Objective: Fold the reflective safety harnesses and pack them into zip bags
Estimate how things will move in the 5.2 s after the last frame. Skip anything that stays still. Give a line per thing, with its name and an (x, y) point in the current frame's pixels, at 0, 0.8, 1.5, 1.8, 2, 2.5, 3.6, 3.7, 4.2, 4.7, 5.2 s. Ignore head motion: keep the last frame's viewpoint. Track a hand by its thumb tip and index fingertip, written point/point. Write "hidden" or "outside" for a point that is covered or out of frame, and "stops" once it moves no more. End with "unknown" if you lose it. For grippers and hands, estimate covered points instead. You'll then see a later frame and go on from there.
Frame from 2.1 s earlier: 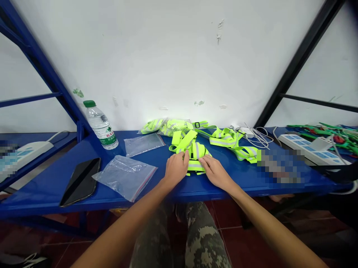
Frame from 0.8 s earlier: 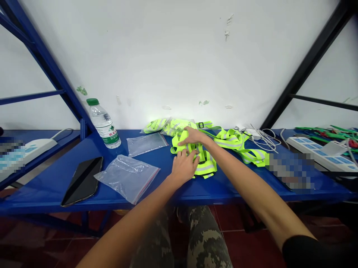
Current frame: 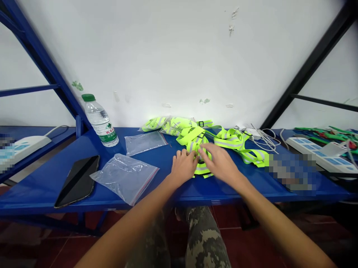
neon yellow reflective safety harness: (197, 147) (196, 145) (192, 143) (190, 147) (189, 147) (189, 146) (188, 147) (188, 146) (187, 143) (187, 145) (190, 151)
left hand: (198, 158)/(195, 156) (192, 151)/(193, 149) (191, 148)/(189, 153) (187, 144)/(185, 150) (187, 144)/(185, 149) (187, 147)/(189, 146) (192, 149)/(191, 151) (191, 146)/(189, 149) (188, 143)/(185, 150) (184, 139)/(183, 149) (183, 141)/(182, 145)
right hand: (200, 152)/(197, 147) (198, 168)/(193, 159) (199, 156)/(195, 158) (197, 149)/(196, 154) (195, 148)/(194, 153) (194, 148)/(191, 142) (197, 167)/(192, 158) (197, 166)/(192, 158) (196, 156)/(192, 154) (193, 146)/(194, 152) (193, 143)/(195, 153)

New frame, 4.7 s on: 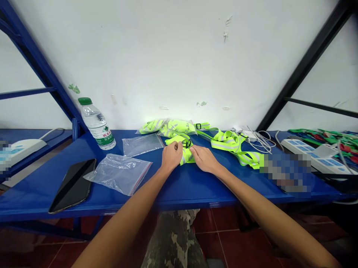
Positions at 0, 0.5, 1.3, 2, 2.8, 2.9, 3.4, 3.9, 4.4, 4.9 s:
neon yellow reflective safety harness: (183, 148) (187, 154) (186, 154) (186, 153) (186, 154) (186, 154) (185, 157) (191, 153) (195, 149) (197, 152)
left hand: (181, 142)/(180, 152) (180, 144)/(179, 148) (182, 146)/(182, 147) (183, 148)/(182, 151) (180, 142)/(180, 146) (180, 143)/(179, 145) (178, 145)/(177, 144) (191, 143)/(184, 138) (198, 150)/(195, 145) (197, 148)/(185, 134)
right hand: (190, 149)/(191, 155) (190, 146)/(192, 156) (188, 172)/(185, 158) (188, 162)/(187, 156) (184, 143)/(187, 148) (184, 143)/(186, 148) (181, 172)/(179, 149) (186, 152)/(187, 149) (196, 135)/(192, 141) (194, 139)/(189, 147)

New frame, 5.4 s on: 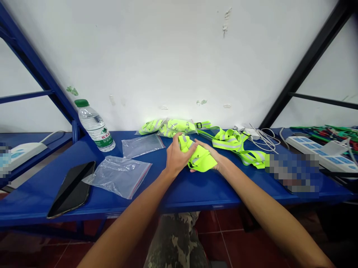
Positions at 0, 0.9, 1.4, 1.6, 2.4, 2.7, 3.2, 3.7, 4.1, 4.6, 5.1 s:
clear zip bag: (143, 145) (143, 145) (143, 145) (143, 145) (143, 145) (143, 145) (154, 149) (163, 146) (163, 140) (166, 138) (165, 136)
left hand: (195, 144)/(182, 133) (190, 146)/(188, 137) (200, 160)/(194, 140) (196, 155)/(193, 140) (199, 156)/(185, 134) (177, 143)/(170, 137) (173, 150)/(172, 143) (182, 144)/(183, 143) stops

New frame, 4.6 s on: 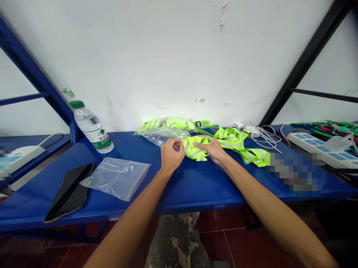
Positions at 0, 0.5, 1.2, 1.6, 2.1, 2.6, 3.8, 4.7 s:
neon yellow reflective safety harness: (196, 148) (194, 148) (193, 149) (192, 151) (190, 151) (192, 150) (193, 144) (186, 143)
clear zip bag: (164, 138) (163, 136) (162, 139) (163, 139) (161, 140) (166, 140) (171, 133) (168, 138)
left hand: (181, 144)/(183, 144) (180, 143)/(182, 143) (183, 146)/(185, 144) (184, 145)/(185, 144) (186, 146)/(188, 145) (189, 147)/(192, 145) (191, 142)/(189, 139) (184, 139)/(185, 140)
right hand: (193, 146)/(194, 138) (190, 146)/(191, 138) (190, 146)/(191, 139) (187, 148)/(187, 142) (187, 147)/(192, 146) (188, 147)/(195, 146) (194, 141)/(198, 136) (187, 150)/(192, 139)

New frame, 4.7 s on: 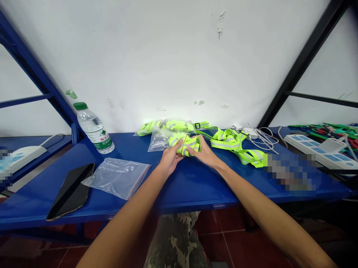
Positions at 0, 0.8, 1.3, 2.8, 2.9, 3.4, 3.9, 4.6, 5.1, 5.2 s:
neon yellow reflective safety harness: (186, 144) (183, 142) (181, 139) (183, 134) (183, 134) (173, 135) stops
clear zip bag: (168, 139) (175, 139) (177, 138) (182, 134) (182, 134) (173, 136) (174, 135) (174, 136) stops
left hand: (184, 140)/(185, 141) (187, 143)/(189, 143) (189, 145)/(190, 145) (201, 154)/(195, 145) (200, 153)/(194, 142) (187, 143)/(183, 140) (188, 142)/(181, 137) stops
right hand: (187, 151)/(191, 140) (186, 151)/(186, 140) (188, 150)/(186, 146) (201, 143)/(204, 143) (201, 143)/(203, 143) (192, 148)/(192, 136) (193, 142)/(194, 144) (191, 147)/(194, 144) stops

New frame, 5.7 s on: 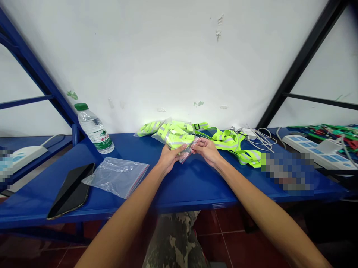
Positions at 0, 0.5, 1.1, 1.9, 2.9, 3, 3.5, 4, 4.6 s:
left hand: (188, 147)/(183, 139) (191, 153)/(185, 143) (194, 156)/(185, 145) (193, 157)/(182, 144) (193, 158)/(183, 146) (194, 158)/(185, 146) (186, 142)/(185, 140) stops
right hand: (190, 147)/(194, 145) (191, 145)/(193, 145) (198, 137)/(199, 141) (197, 141)/(199, 136) (191, 148)/(194, 139) (191, 148)/(195, 139) (190, 149)/(193, 141) (186, 157)/(188, 144) (184, 161)/(185, 148)

